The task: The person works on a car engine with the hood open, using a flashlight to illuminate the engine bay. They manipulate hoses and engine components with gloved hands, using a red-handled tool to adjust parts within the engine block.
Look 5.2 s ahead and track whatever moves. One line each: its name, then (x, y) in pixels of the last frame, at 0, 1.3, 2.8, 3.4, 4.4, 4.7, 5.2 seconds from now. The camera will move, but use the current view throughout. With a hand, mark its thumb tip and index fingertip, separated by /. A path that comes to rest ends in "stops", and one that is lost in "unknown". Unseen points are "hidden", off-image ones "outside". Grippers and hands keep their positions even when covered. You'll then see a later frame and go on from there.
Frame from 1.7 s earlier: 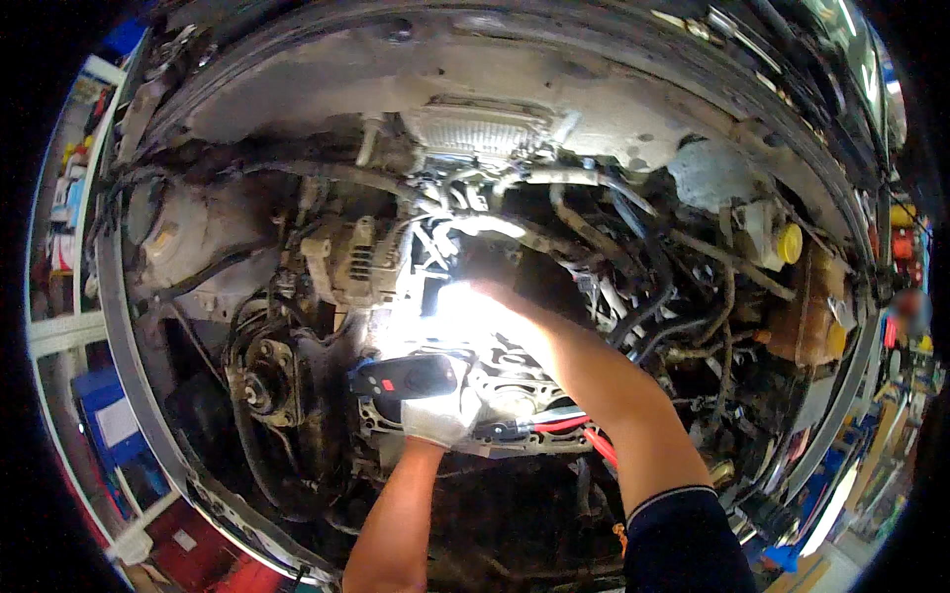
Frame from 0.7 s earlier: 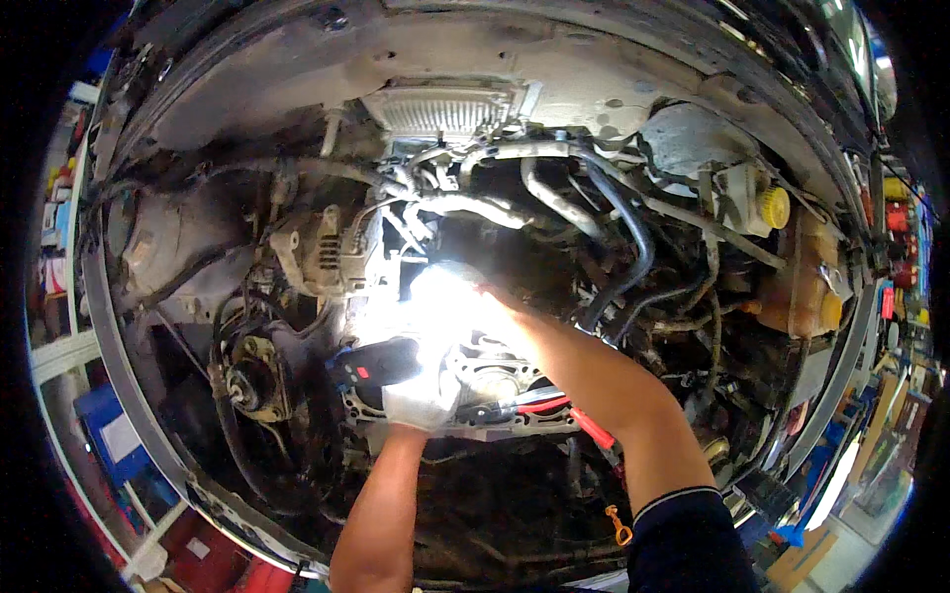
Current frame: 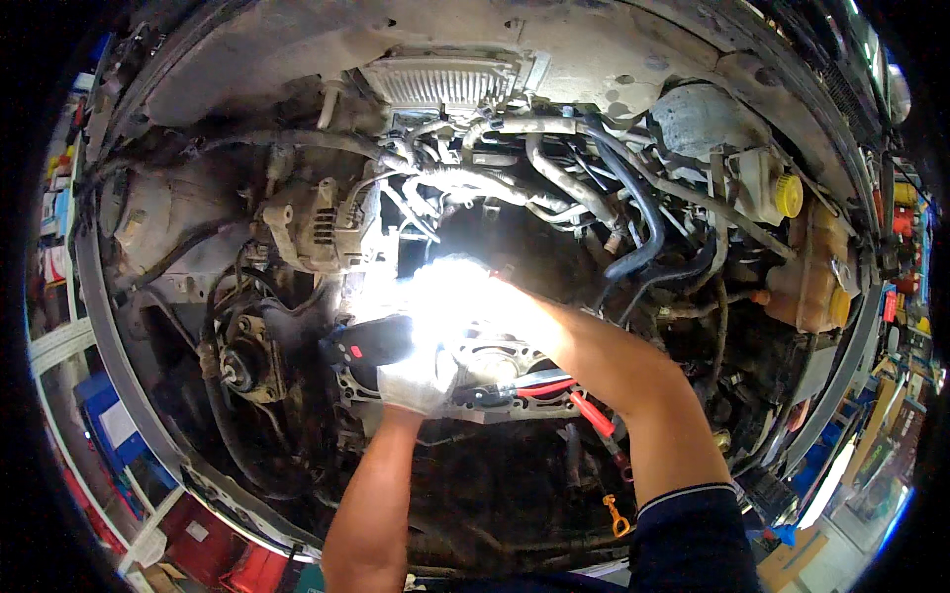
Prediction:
black handheld work light: (380, 341) (386, 339) (338, 360) stops
black branched coolant hose: (600, 302) (608, 290) (578, 307) (556, 308) (644, 286) (653, 310) (582, 344)
left hand: (442, 348)/(439, 324) (439, 349)/(438, 325) (402, 417)/(379, 394) (443, 299)/(441, 277) (431, 291)/(439, 272) (419, 281)/(420, 278) (429, 283)/(436, 263)
right hand: (423, 301)/(422, 307) (438, 256)/(440, 256) (465, 287)/(478, 270) (466, 276)/(457, 283) (478, 312)/(474, 309) (458, 312)/(458, 306) (474, 292)/(486, 288)

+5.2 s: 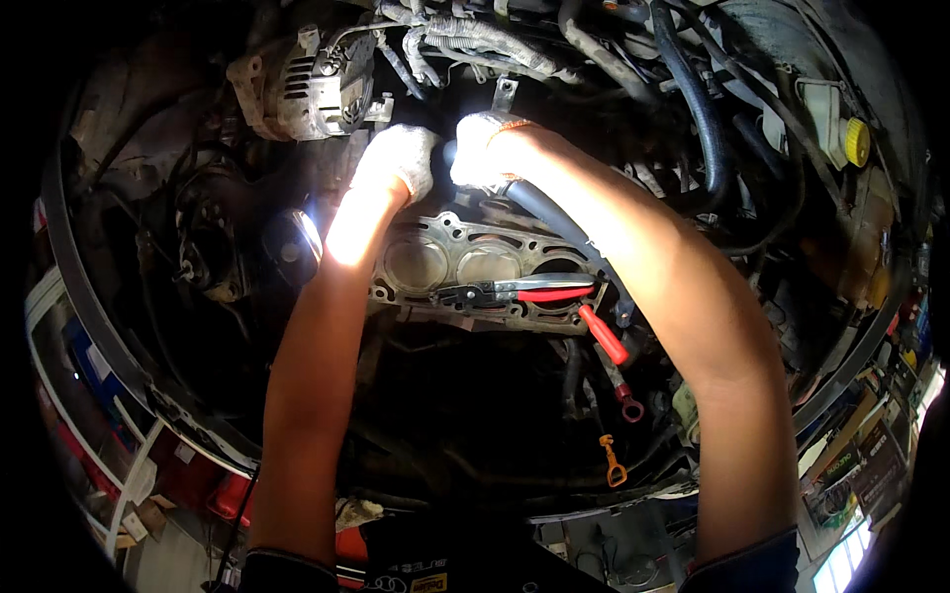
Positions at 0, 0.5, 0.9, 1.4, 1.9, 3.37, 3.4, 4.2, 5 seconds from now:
black handheld work light: (294, 243) (294, 243) (294, 243) (294, 243) (294, 243) (323, 230) (321, 231) (328, 229) (346, 223)
black branched coolant hose: (597, 252) (607, 250) (603, 252) (573, 239) (568, 230) (602, 229) (601, 229) (672, 218) (696, 254)
left hand: (424, 162)/(436, 142) (463, 156)/(483, 128) (517, 165)/(518, 154) (497, 138)/(502, 140) (459, 137)/(462, 128) (430, 240)/(419, 207) (431, 238)/(420, 205) (436, 235)/(429, 207) (458, 232)/(452, 205)
right hand: (477, 174)/(492, 172) (627, 253)/(640, 240) (610, 288)/(649, 275) (598, 263)/(611, 262) (586, 263)/(606, 258) (601, 247)/(619, 248) (603, 246)/(622, 247) (434, 153)/(435, 149) (440, 165)/(449, 167)

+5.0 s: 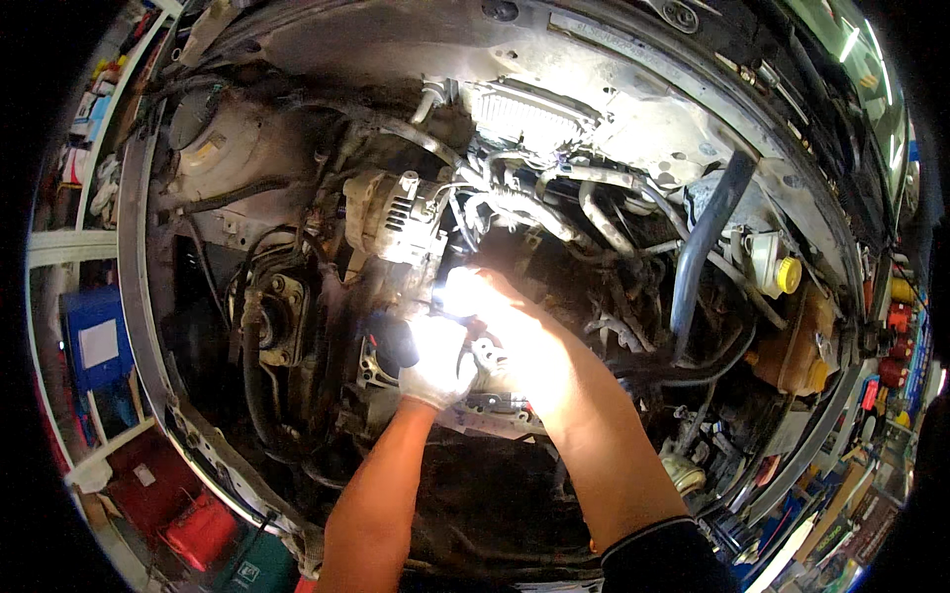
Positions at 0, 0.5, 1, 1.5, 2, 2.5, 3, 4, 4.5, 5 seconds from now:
black handheld work light: (396, 339) (369, 349) (373, 347) (366, 351) (368, 353) (365, 351) (381, 350) (368, 350) stops
black branched coolant hose: (653, 371) (634, 379) (660, 378) (620, 352) (656, 349) (655, 379) (643, 351) (647, 382) (644, 378) (649, 362)
left hand: (469, 355)/(466, 334) (453, 360)/(445, 333) (457, 358)/(452, 333) (455, 358)/(449, 335) (453, 361)/(445, 333) (452, 355)/(443, 334) (446, 358)/(435, 331) (447, 358)/(436, 339) (452, 358)/(442, 334) (453, 359)/(441, 332)
right hand: (449, 296)/(456, 298) (432, 311)/(441, 312) (445, 308)/(455, 308) (453, 306)/(463, 307) (444, 313)/(458, 307) (443, 319)/(455, 312) (486, 313)/(476, 302) (468, 323)/(473, 318) (464, 319)/(465, 311) (451, 305)/(455, 310)

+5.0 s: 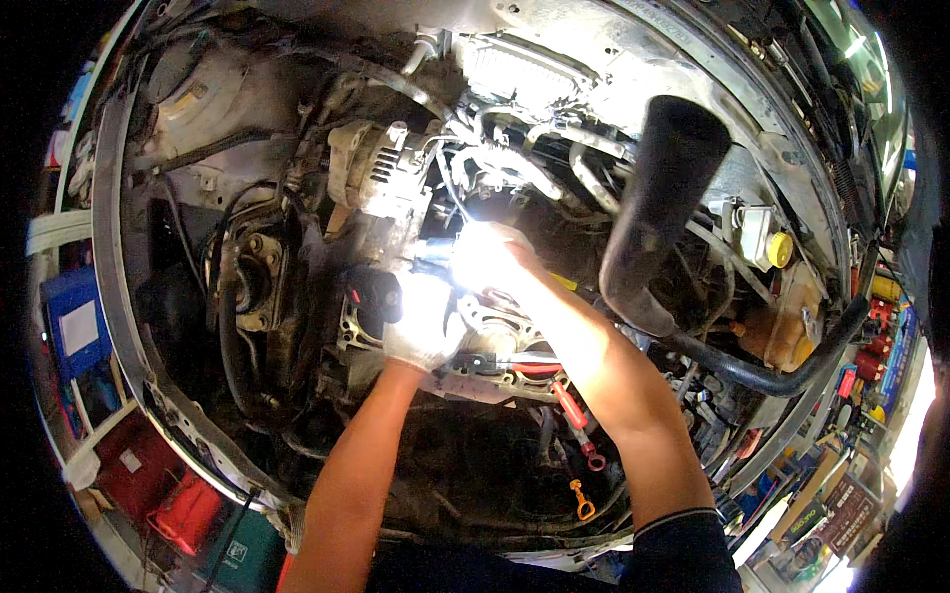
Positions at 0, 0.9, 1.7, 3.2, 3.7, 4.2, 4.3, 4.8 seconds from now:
black handheld work light: (378, 296) (393, 301) (382, 306) (400, 302) (384, 307) (406, 299) (374, 306) (390, 282)
black branched coolant hose: (653, 332) (664, 301) (637, 278) (636, 295) (613, 304) (625, 310) (595, 307) (635, 299)
left hand: (456, 314)/(445, 287) (468, 314)/(458, 284) (457, 321)/(448, 291) (472, 318)/(465, 298) (453, 323)/(444, 302) (479, 316)/(471, 292) (442, 321)/(432, 295) (459, 309)/(449, 288)
right hand: (456, 259)/(460, 265) (487, 221)/(480, 231) (472, 235)/(471, 249) (486, 239)/(487, 245) (447, 250)/(446, 257) (475, 246)/(471, 254) (439, 263)/(443, 268) (518, 272)/(534, 273)

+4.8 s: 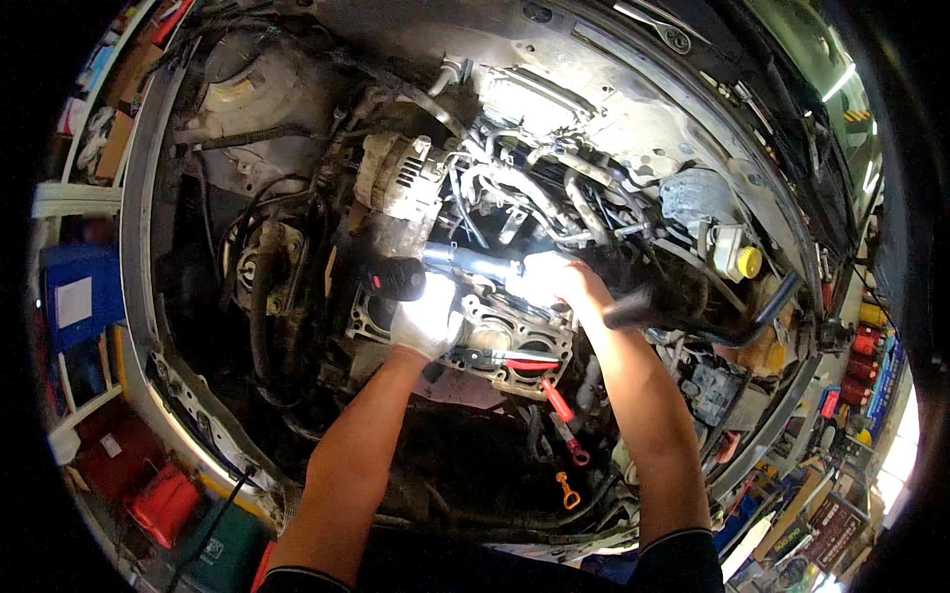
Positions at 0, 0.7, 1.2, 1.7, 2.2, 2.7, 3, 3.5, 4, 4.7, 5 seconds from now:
black handheld work light: (398, 279) (406, 276) (421, 275) (397, 276) (401, 276) (406, 275) (400, 275) (396, 274) (395, 275) (391, 265) (403, 266)
black branched coolant hose: (619, 308) (637, 285) (625, 338) (611, 286) (610, 290) (604, 308) (594, 326) (587, 332) (582, 335) (583, 323) (581, 333)
right hand: (514, 280)/(527, 282) (518, 279)/(528, 289) (528, 292)/(534, 285) (620, 305)/(638, 297) (611, 284)/(614, 287) (609, 345)/(618, 347) (591, 346)/(592, 349) (568, 345)/(575, 329) (574, 353)/(588, 336) (564, 339)/(576, 335) (577, 352)/(596, 339)

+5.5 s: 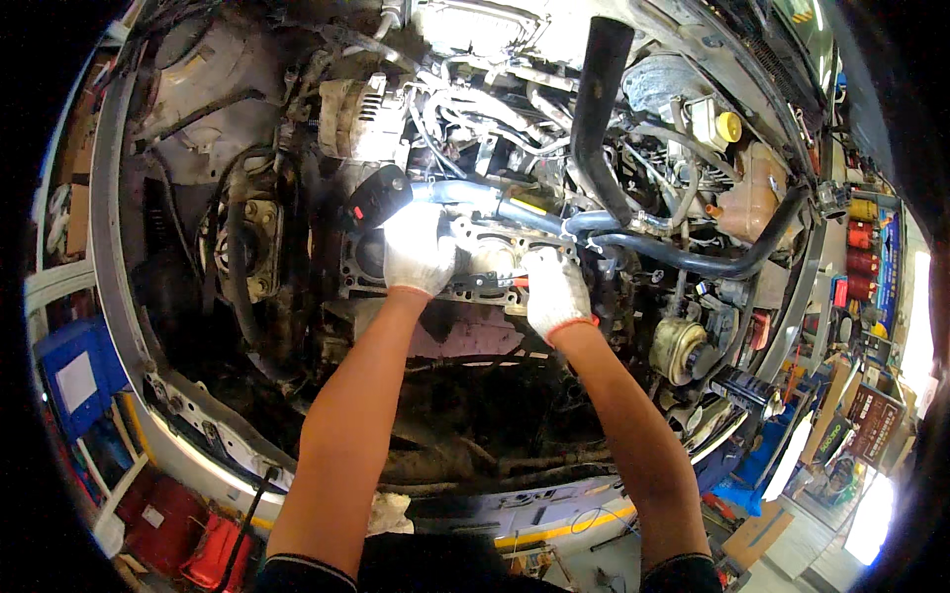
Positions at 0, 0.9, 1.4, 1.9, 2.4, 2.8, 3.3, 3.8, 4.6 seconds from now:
red-handled pliers: (508, 282) (423, 312) (422, 257) (420, 248) (424, 236) (422, 227) (407, 213) (385, 189) (396, 177)
left hand: (445, 233)/(439, 212) (428, 292)/(420, 259) (436, 199)/(440, 186) (440, 204)/(447, 188) (412, 257)/(429, 207) (406, 236)/(441, 176) (379, 223)/(404, 187) (367, 190)/(362, 176) (375, 169)/(411, 117)
right hand: (534, 282)/(531, 266) (430, 290)/(407, 278) (440, 232)/(433, 188) (447, 216)/(440, 189) (454, 206)/(428, 181) (454, 206)/(412, 173) (464, 182)/(431, 157) (445, 159)/(425, 151) (448, 146)/(439, 129)

